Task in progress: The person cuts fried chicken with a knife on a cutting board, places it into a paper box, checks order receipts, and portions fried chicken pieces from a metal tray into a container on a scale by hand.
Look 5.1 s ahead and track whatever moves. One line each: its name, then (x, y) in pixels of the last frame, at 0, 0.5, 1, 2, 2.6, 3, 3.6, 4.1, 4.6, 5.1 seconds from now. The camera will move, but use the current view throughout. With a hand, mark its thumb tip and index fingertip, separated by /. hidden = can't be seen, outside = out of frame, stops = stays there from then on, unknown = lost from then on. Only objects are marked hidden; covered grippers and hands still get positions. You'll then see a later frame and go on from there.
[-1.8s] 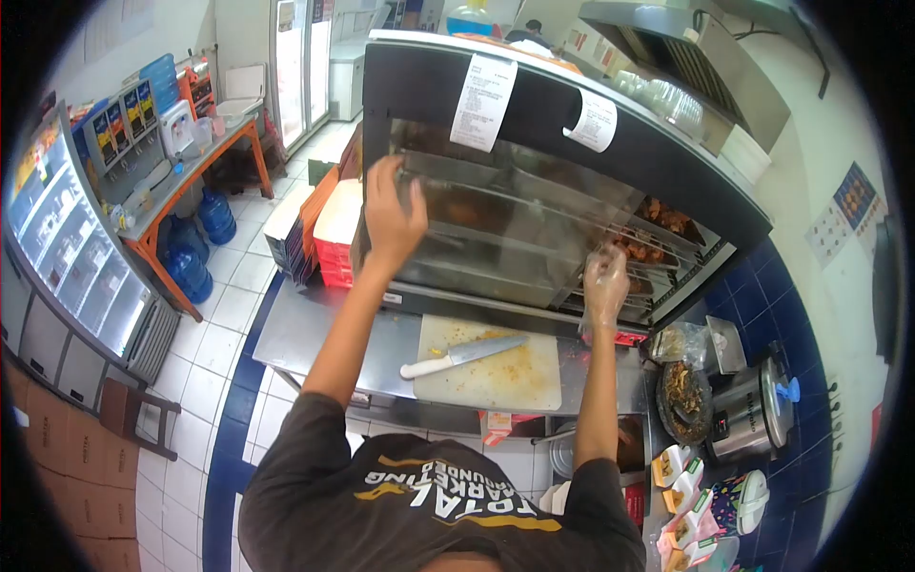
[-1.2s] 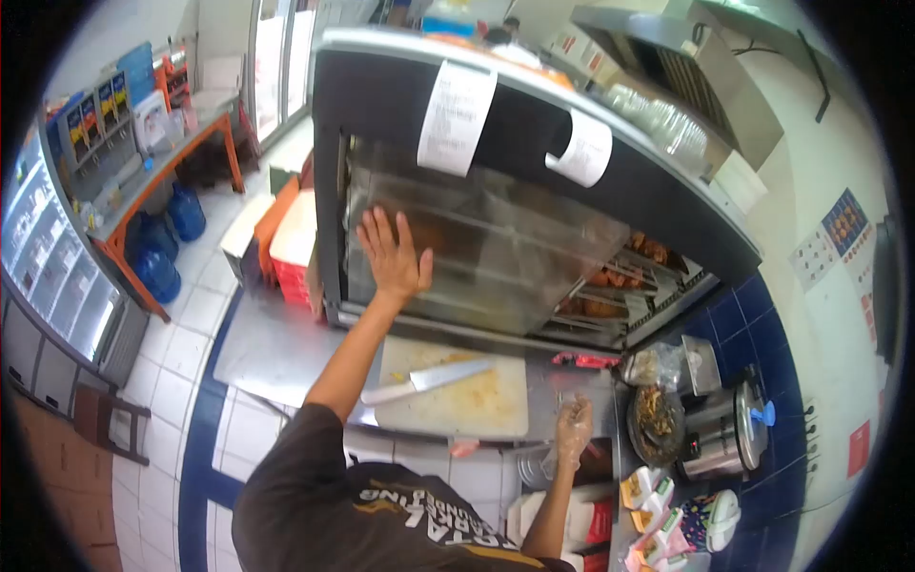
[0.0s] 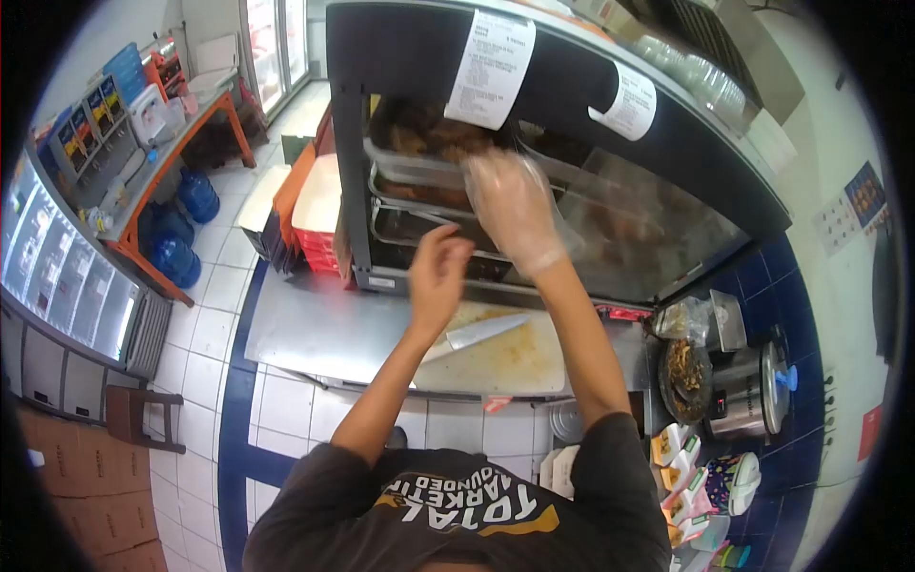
metal tray of fried chicken: (426, 140) (430, 226) (439, 214) hidden hidden hidden hidden hidden hidden hidden
clear round plastic container: hidden hidden hidden (730, 534) (721, 524) (762, 464) (712, 352) (611, 359) hidden hidden
left hand: (464, 251)/(461, 229) (392, 330)/(415, 340) (377, 287)/(402, 287) (559, 432)/(554, 429) (577, 484)/(572, 482) (737, 468)/(732, 458) (707, 349)/(716, 336) (598, 355)/(596, 354) (613, 403)/(609, 396) outside
right hand: (477, 179)/(476, 171) (484, 290)/(479, 266) (538, 288)/(545, 272) (720, 554)/(718, 555) (721, 523)/(720, 529) (749, 491)/(749, 487) (710, 382)/(716, 366) (698, 408)/(700, 407) (644, 551)/(644, 549) outside

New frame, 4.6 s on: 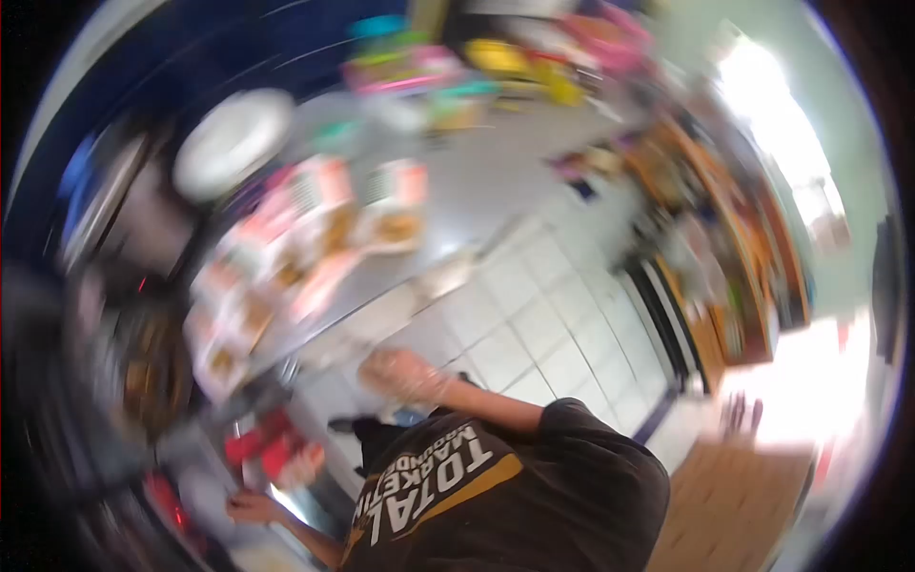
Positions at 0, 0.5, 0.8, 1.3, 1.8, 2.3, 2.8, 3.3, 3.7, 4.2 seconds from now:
long printed receipt: hidden hidden hidden (705, 135) (705, 135) (705, 135) (705, 135) (705, 135) (709, 134) (723, 122)
left hand: (240, 493)/(236, 495) (543, 239)/(544, 236) (650, 186)/(651, 185) (709, 171)/(713, 169) (711, 165)/(715, 166) (713, 158)/(716, 159) (712, 160)/(715, 162) (709, 126)/(707, 125) (715, 128)/(714, 130) (728, 117)/(728, 119)
right hand: (373, 380)/(370, 372) (593, 310)/(589, 315) (637, 355)/(636, 360) (720, 244)/(717, 246) (720, 202)/(718, 205) (721, 190)/(719, 193) (722, 189)/(720, 191) (720, 173)/(719, 174) (720, 168)/(719, 171) (720, 165)/(719, 166)

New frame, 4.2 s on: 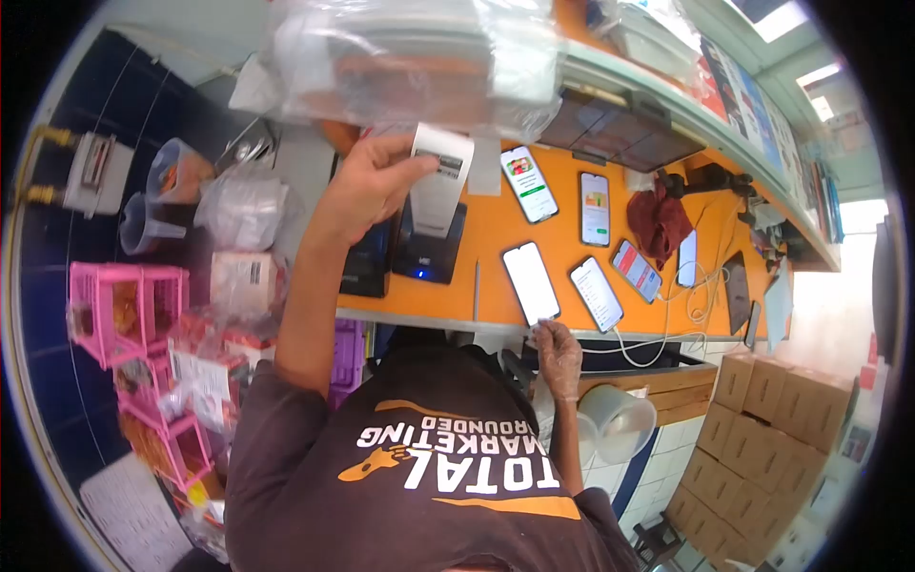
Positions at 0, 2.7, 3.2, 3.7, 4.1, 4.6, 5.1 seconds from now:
long printed receipt: (437, 179) hidden hidden hidden (464, 99) hidden hidden

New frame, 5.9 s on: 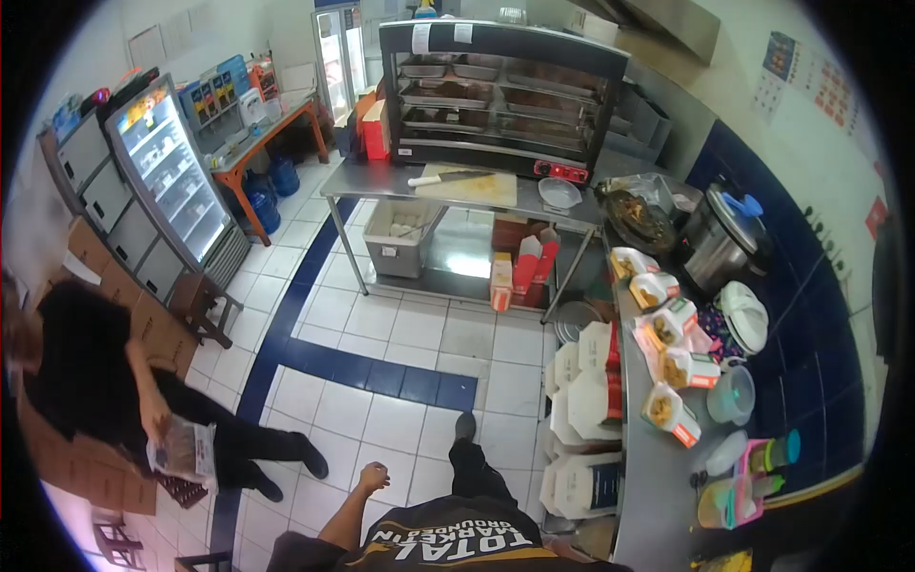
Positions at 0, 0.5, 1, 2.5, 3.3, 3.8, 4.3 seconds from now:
sliding glass warmer door: (543, 119) (543, 119) hidden (551, 98) (558, 117) (548, 112) (535, 107)
left hand: (386, 470)/(389, 472) (394, 374)/(392, 383) (355, 277)/(360, 282) (431, 76)/(423, 57) (385, 50)/(380, 47) (392, 301)/(391, 308) (379, 288)/(383, 295)
right hand: (537, 528)/(536, 534) (485, 277)/(485, 278) (468, 151)/(468, 149) (555, 120)/(564, 116) (577, 141)/(589, 138) (555, 129)/(568, 132) (526, 126)/(535, 122)

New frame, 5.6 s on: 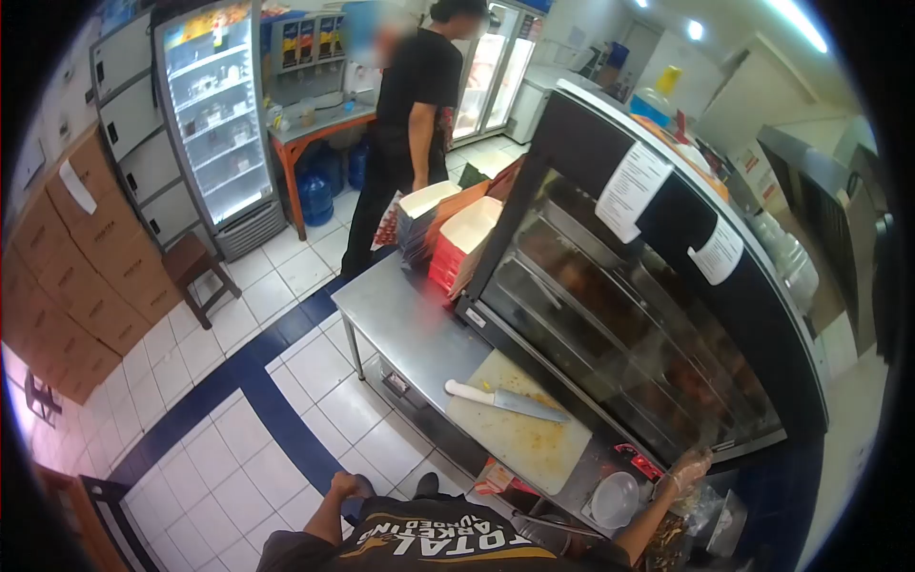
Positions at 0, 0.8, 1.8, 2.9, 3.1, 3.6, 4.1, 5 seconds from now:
sliding glass warmer door: (572, 279) (572, 279) (572, 279) (623, 325) (668, 364) (657, 401) stops
sliding glass warmer door: (686, 375) (728, 407) stops
left hand: (351, 477)/(355, 480) (369, 448)/(370, 450) (374, 540)/(386, 538) (631, 342)/(639, 298) (633, 391)/(658, 351) (620, 385)/(638, 360) (592, 226)/(592, 232) (585, 255)/(582, 264)
right hand: (698, 450)/(706, 449) (711, 465)/(713, 471) outside/(422, 553) (601, 428)/(606, 425) (606, 320)/(615, 301) (671, 312)/(678, 306) (675, 298)/(680, 290) (670, 305)/(682, 287)

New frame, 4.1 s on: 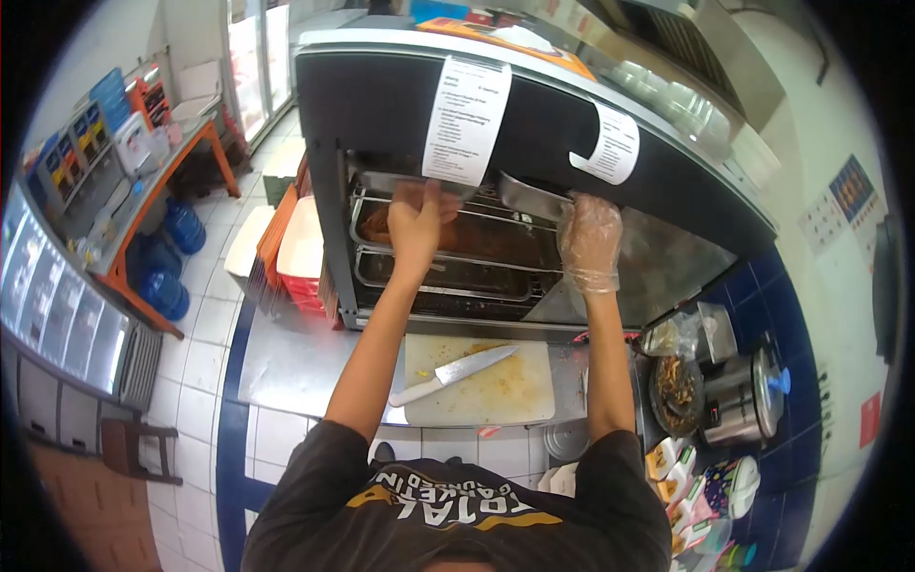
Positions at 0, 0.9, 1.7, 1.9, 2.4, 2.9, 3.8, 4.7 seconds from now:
metal tray of fried chicken: (415, 183) (427, 209) (483, 401) (492, 407) (490, 406) (477, 403) (480, 397) (493, 402)
left hand: (430, 181)/(433, 186) (443, 233)/(444, 242) (428, 421)/(429, 403) (440, 415)/(443, 408) (439, 417)/(442, 403) (422, 418)/(428, 411) (439, 403)/(444, 404) (446, 403)/(448, 401)
right hand: (569, 208)/(571, 198) (566, 217)/(570, 192) (528, 404)/(534, 386) (468, 421)/(467, 408) (499, 399)/(498, 390) (497, 418)/(499, 403) (483, 404)/(486, 407) (602, 382)/(598, 384)

